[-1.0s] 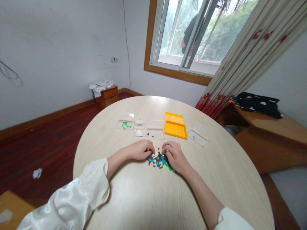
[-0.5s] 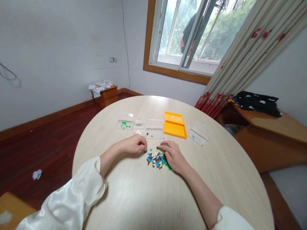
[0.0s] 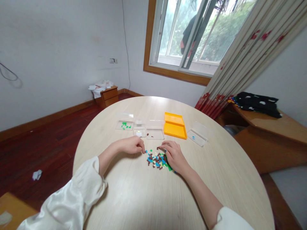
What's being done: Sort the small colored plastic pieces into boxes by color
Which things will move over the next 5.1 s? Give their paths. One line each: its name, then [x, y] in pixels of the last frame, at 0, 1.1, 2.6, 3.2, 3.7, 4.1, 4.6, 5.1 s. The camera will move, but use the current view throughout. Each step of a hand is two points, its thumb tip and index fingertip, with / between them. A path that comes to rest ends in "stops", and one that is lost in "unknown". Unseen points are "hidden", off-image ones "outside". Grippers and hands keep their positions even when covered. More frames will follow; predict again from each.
small brown plastic piece: [158, 148] [158, 148] [156, 142] [153, 133] stops
small brown plastic piece: hidden hidden hidden hidden hidden hidden [158, 153] [165, 134]
right hand: [167, 150]/[159, 149] [166, 151]/[158, 150] [167, 148]/[161, 149] [168, 149]/[161, 149] [167, 149]/[160, 149] [164, 154]/[158, 153] [161, 152]/[160, 155] [167, 137]/[165, 137]

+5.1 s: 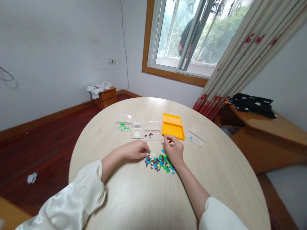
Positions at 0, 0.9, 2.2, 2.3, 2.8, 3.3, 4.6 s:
small brown plastic piece: [164, 135] [154, 134] stops
left hand: [145, 155]/[150, 156] [145, 155]/[147, 158] [145, 135]/[146, 136] [146, 137]/[143, 142] [146, 154]/[150, 155] [149, 158]/[153, 159] [146, 135]/[147, 136]
right hand: [165, 138]/[163, 138] [160, 139]/[156, 138] [156, 141]/[155, 141] [162, 135]/[161, 135] [164, 132]/[163, 129] [164, 135]/[161, 134] [147, 163]/[147, 161]

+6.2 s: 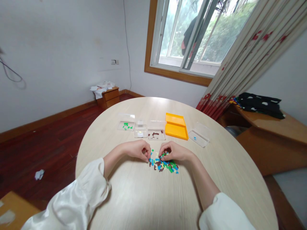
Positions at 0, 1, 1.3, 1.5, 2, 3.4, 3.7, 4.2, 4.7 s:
small brown plastic piece: [160, 158] [160, 153] [163, 132] [163, 133] hidden hidden hidden hidden hidden
small brown plastic piece: hidden hidden hidden hidden [151, 164] [148, 166] [148, 166] [149, 134] [152, 136]
left hand: [148, 163]/[149, 161] [149, 165]/[151, 163] [148, 163]/[150, 165] [148, 163]/[150, 165] [150, 164]/[150, 164] [148, 169]/[149, 166] [148, 167]/[149, 165] [150, 136]/[149, 135] [152, 139]/[150, 138]
right hand: [161, 160]/[159, 158] [160, 153]/[160, 152] [163, 134]/[162, 135] [164, 133]/[164, 135] [165, 134]/[163, 137] [163, 135]/[161, 138] [163, 135]/[162, 138] [158, 138]/[155, 133] [152, 140]/[150, 137]

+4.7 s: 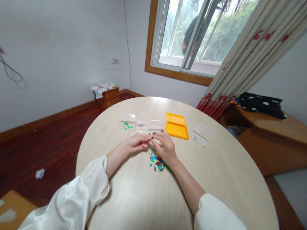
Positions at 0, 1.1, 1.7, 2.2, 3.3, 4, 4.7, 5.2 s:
small brown plastic piece: hidden hidden [152, 159] [151, 159] [150, 133] hidden hidden hidden
left hand: [152, 138]/[150, 138] [154, 153]/[153, 153] [150, 161]/[153, 162] [150, 160]/[151, 162] [151, 135]/[152, 133] [152, 144]/[153, 145] [154, 150]/[154, 151] [153, 150]/[154, 152]
right hand: [152, 140]/[150, 137] [162, 132]/[160, 130] [165, 159]/[163, 156] [163, 159]/[163, 160] [166, 137]/[164, 134] [173, 139]/[171, 139] [182, 150]/[181, 152] [169, 153]/[168, 153]

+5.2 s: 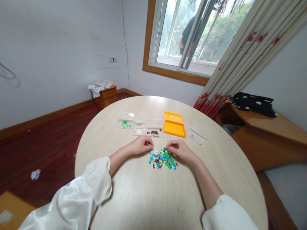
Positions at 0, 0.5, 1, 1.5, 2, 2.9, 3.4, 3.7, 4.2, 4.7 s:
small brown plastic piece: hidden hidden hidden hidden [157, 159] [157, 156] [156, 145] [157, 142] [155, 142] [157, 136]
left hand: [152, 147]/[152, 150] [153, 148]/[154, 150] [156, 157]/[160, 157] [157, 160]/[158, 159] [156, 160]/[158, 160] [155, 157]/[158, 157] [155, 147]/[156, 148] [158, 144]/[157, 143] [157, 143]/[156, 142] [155, 138]/[153, 138]
right hand: [167, 150]/[166, 151] [163, 151]/[164, 153] [164, 147]/[166, 149] [163, 149]/[164, 148] [165, 159]/[164, 159] [162, 155]/[160, 157] [161, 151]/[160, 153] [159, 142]/[157, 142] [155, 143]/[153, 143] [159, 137]/[156, 136]

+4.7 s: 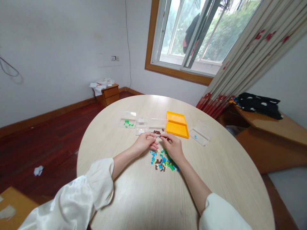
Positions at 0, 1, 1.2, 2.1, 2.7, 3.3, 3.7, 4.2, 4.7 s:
small brown plastic piece: hidden hidden hidden [156, 160] [156, 158] [153, 138] [152, 133] [152, 132] hidden
small brown plastic piece: hidden hidden hidden [159, 160] [158, 162] [156, 162] [165, 131] [163, 130] hidden
left hand: [158, 138]/[156, 138] [154, 151]/[155, 153] [153, 156]/[155, 157] [152, 161]/[156, 163] [153, 158]/[156, 159] [152, 139]/[153, 140] [150, 135]/[151, 136] [151, 133]/[152, 135] [158, 144]/[152, 148]
right hand: [161, 137]/[158, 136] [160, 158]/[158, 157] [160, 165]/[155, 163] [160, 163]/[156, 162] [160, 162]/[159, 162] [159, 161]/[155, 164] [166, 133]/[164, 132] [165, 132]/[163, 130] [175, 142]/[174, 143]

